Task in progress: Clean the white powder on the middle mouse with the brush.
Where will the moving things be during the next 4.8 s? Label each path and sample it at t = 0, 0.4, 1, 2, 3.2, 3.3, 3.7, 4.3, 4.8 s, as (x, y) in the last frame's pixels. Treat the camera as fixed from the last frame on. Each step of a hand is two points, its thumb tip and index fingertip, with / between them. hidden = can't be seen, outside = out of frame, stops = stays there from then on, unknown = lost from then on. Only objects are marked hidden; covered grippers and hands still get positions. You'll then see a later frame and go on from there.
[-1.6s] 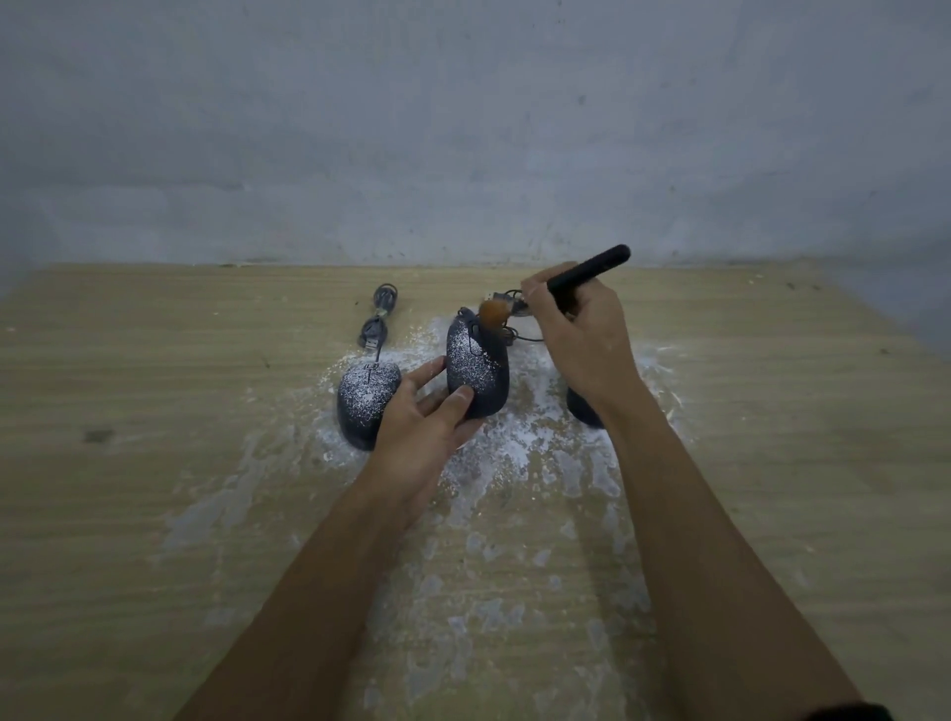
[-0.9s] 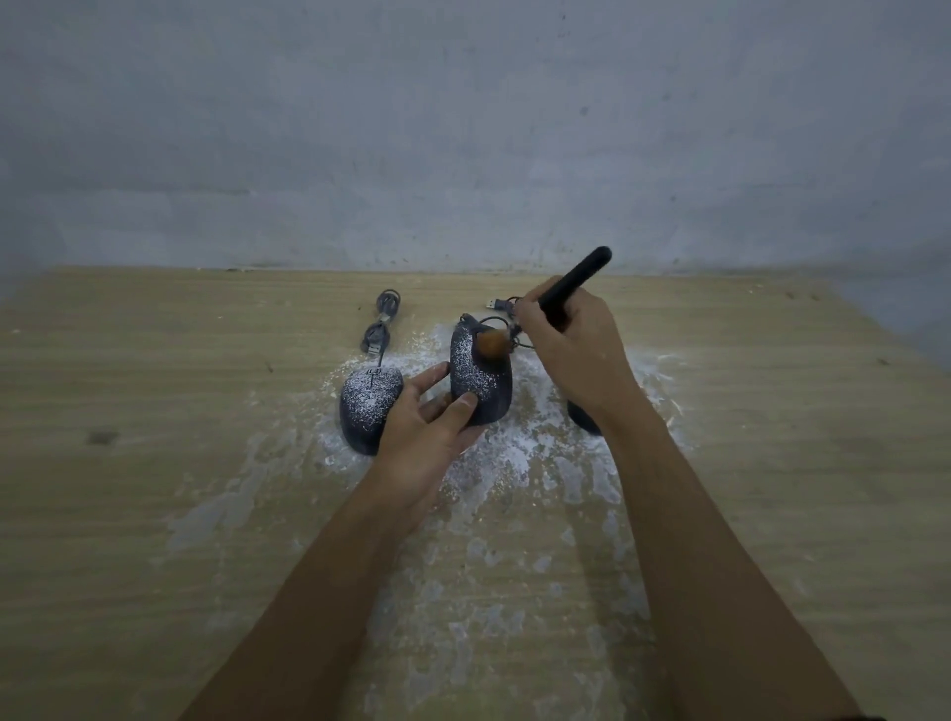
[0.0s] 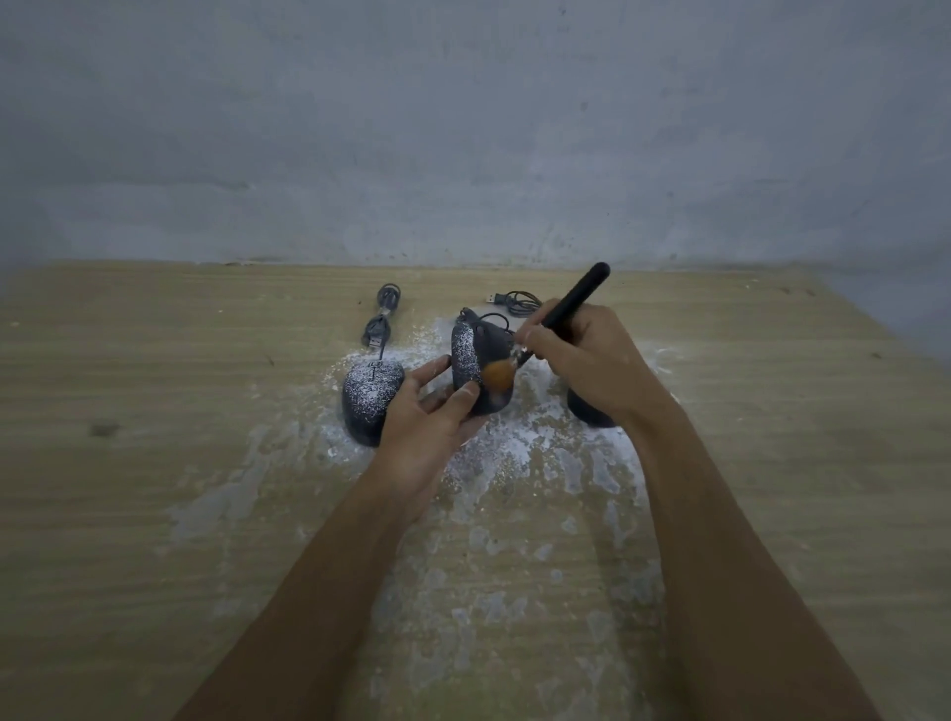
black-handled makeup brush: (550, 323) (550, 319) (576, 304) (582, 316) (583, 309) (583, 312) (577, 294) (569, 288) (548, 293)
black wired mouse: (483, 364) (480, 365) (480, 366) (492, 363) (486, 367) (490, 369) (499, 377) (502, 378) (507, 379)
left hand: (473, 386)/(454, 358) (472, 389)/(453, 361) (467, 387)/(454, 361) (469, 384)/(478, 369) (474, 393)/(457, 359) (477, 395)/(462, 361) (488, 400)/(474, 366) stops
right hand: (523, 318)/(519, 334) (521, 322)/(518, 335) (548, 300)/(542, 312) (555, 311)/(553, 328) (558, 304)/(553, 314) (557, 306)/(552, 317) (550, 294)/(548, 316) (543, 280)/(535, 293) (525, 285)/(518, 292)

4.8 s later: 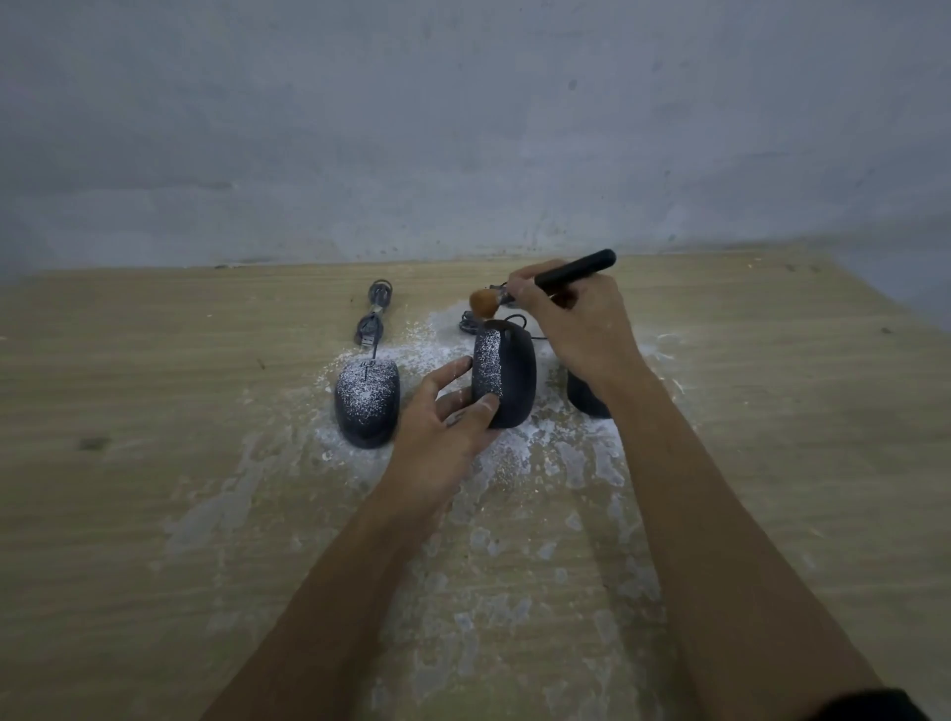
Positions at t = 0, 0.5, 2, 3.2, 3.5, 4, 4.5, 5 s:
black-handled makeup brush: (542, 282) (564, 278) (566, 270) (569, 259) (550, 293) (528, 290) (566, 289) (520, 315)
right hand: (518, 275)/(511, 282) (533, 277)/(528, 288) (533, 275)/(528, 282) (540, 255)/(534, 258) (521, 293)/(522, 308) (499, 292)/(491, 298) (530, 293)/(527, 306) (496, 318)/(488, 322)

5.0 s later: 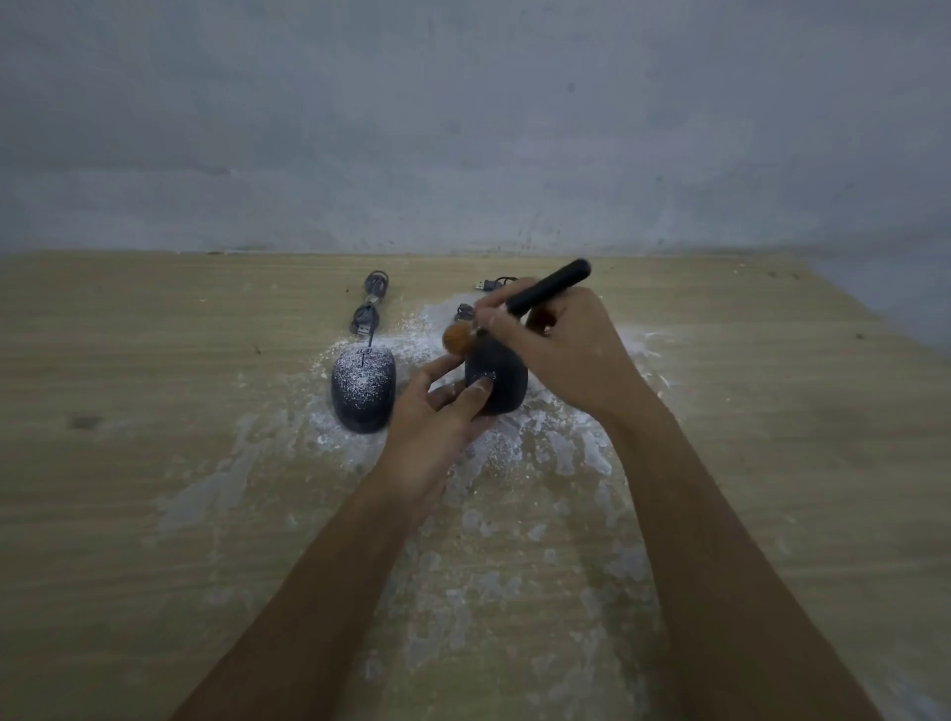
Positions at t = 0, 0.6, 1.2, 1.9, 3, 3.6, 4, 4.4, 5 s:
black-handled makeup brush: (517, 305) (540, 342) (547, 320) (536, 333) (573, 302) (522, 289) (494, 320) (498, 324) (549, 315)
black wired mouse: (496, 372) (492, 368) (493, 367) (491, 367) (491, 369) (481, 362) (470, 370) (470, 369) (478, 359)
left hand: (485, 379)/(468, 353) (463, 388)/(466, 360) (457, 401)/(464, 364) (444, 372)/(463, 364) (488, 366)/(451, 356) (496, 379)/(446, 340) (493, 377)/(433, 330) (496, 379)/(438, 332) (463, 368)/(445, 359)
right hand: (493, 308)/(485, 311) (507, 342)/(501, 350) (512, 331)/(508, 342) (504, 344)/(495, 351) (538, 304)/(532, 315) (497, 294)/(493, 310) (469, 321)/(465, 335) (473, 333)/(467, 341) (523, 314)/(513, 323)

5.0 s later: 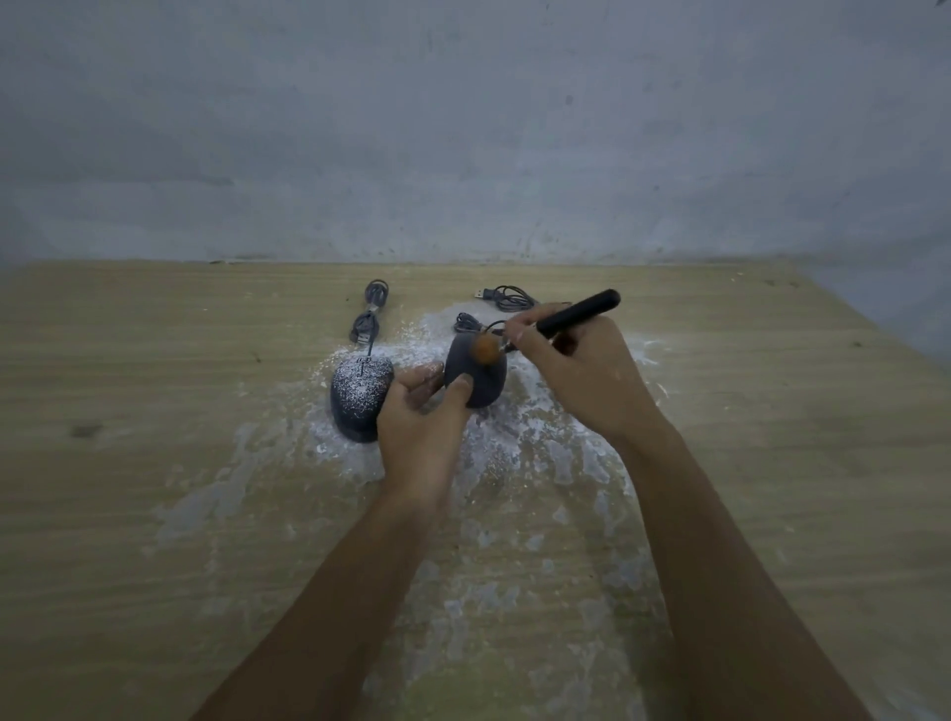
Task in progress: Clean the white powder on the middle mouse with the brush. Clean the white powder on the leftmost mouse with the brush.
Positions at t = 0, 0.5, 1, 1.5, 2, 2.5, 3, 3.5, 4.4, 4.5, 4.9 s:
black-handled makeup brush: (545, 326) (532, 322) (619, 307) (659, 306) (604, 316) (467, 359) (437, 365) (465, 320) (440, 270) (426, 270) (441, 273)
black wired mouse with logo: (361, 397) (361, 397) (361, 397) (361, 397) (361, 397) (361, 397) (362, 392) (370, 366) (370, 358) stops
left hand: (461, 378)/(443, 368) (428, 379)/(445, 371) (455, 396)/(443, 369) (495, 421)/(443, 345) (499, 423)/(441, 347) (353, 413)/(313, 388) (379, 394)/(348, 399) (380, 384)/(362, 377) (385, 395)/(363, 366) stops
right hand: (520, 324)/(510, 333) (506, 324)/(498, 329) (587, 297)/(578, 304) (628, 285)/(623, 291) (576, 304)/(569, 307) (438, 348)/(435, 366) (410, 350)/(406, 375) (434, 307)/(433, 318) (414, 268)/(414, 273) (402, 269)/(402, 271) (416, 273)/(411, 286)

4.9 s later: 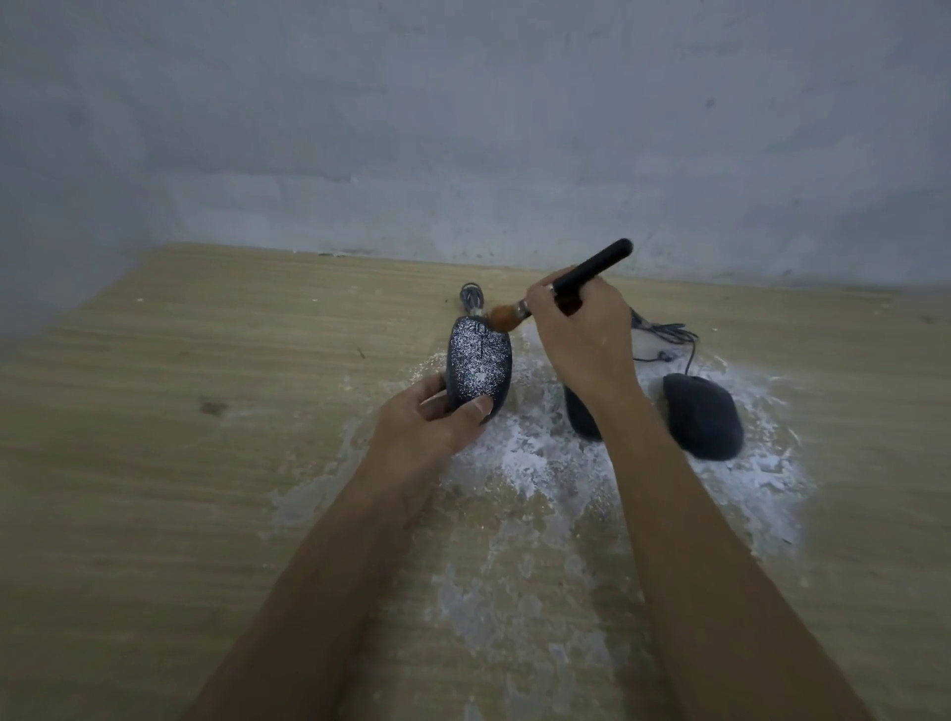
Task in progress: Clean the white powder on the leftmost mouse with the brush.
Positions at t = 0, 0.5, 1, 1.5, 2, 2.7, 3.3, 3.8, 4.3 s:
black-handled makeup brush: (562, 285) (571, 282) (559, 280) (548, 291) (564, 289) (583, 287) (571, 293) (556, 291) (552, 303)
left hand: (488, 407)/(472, 374) (483, 398)/(469, 374) (490, 405)/(459, 366) (489, 400)/(459, 365) (483, 395)/(453, 363) (475, 385)/(447, 360) (482, 391)/(452, 360) stops
right hand: (534, 284)/(529, 297) (544, 282)/(537, 296) (532, 280)/(524, 292) (524, 290)/(517, 301) (536, 289)/(531, 303) (554, 280)/(550, 300) (544, 288)/(541, 309) (530, 293)/(524, 307) (527, 302)/(522, 319)

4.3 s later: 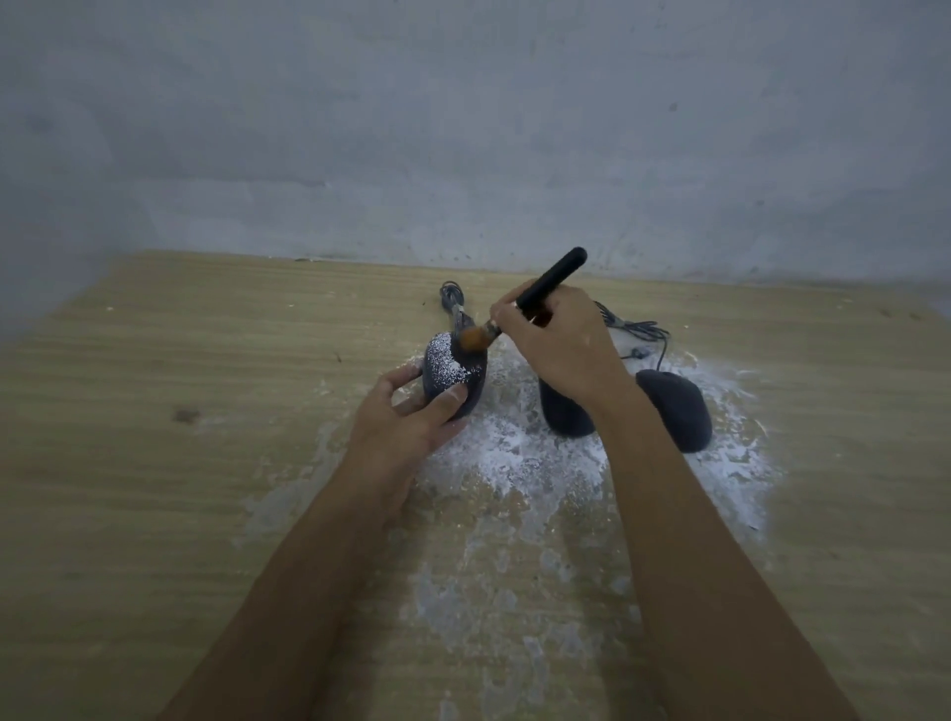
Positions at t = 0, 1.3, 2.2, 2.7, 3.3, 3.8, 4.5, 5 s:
black-handled makeup brush: (523, 303) (533, 308) (557, 297) (525, 313) (550, 296) (555, 287) (574, 296) (576, 301)
black wired mouse with logo: (455, 375) (463, 365) (456, 360) (462, 360) (465, 366) (471, 363) (464, 357) (465, 357)
left hand: (462, 389)/(431, 366) (448, 377)/(455, 374) (440, 373)/(455, 369) (447, 373)/(454, 364) (448, 381)/(459, 369) (454, 386)/(459, 367) (442, 374)/(463, 372) (441, 374)/(462, 370)
right hand: (499, 302)/(494, 320) (503, 312)/(498, 326) (524, 296)/(517, 311) (496, 320)/(494, 333) (520, 288)/(515, 302) (528, 277)/(520, 285) (543, 286)/(538, 298) (543, 294)/(542, 313)

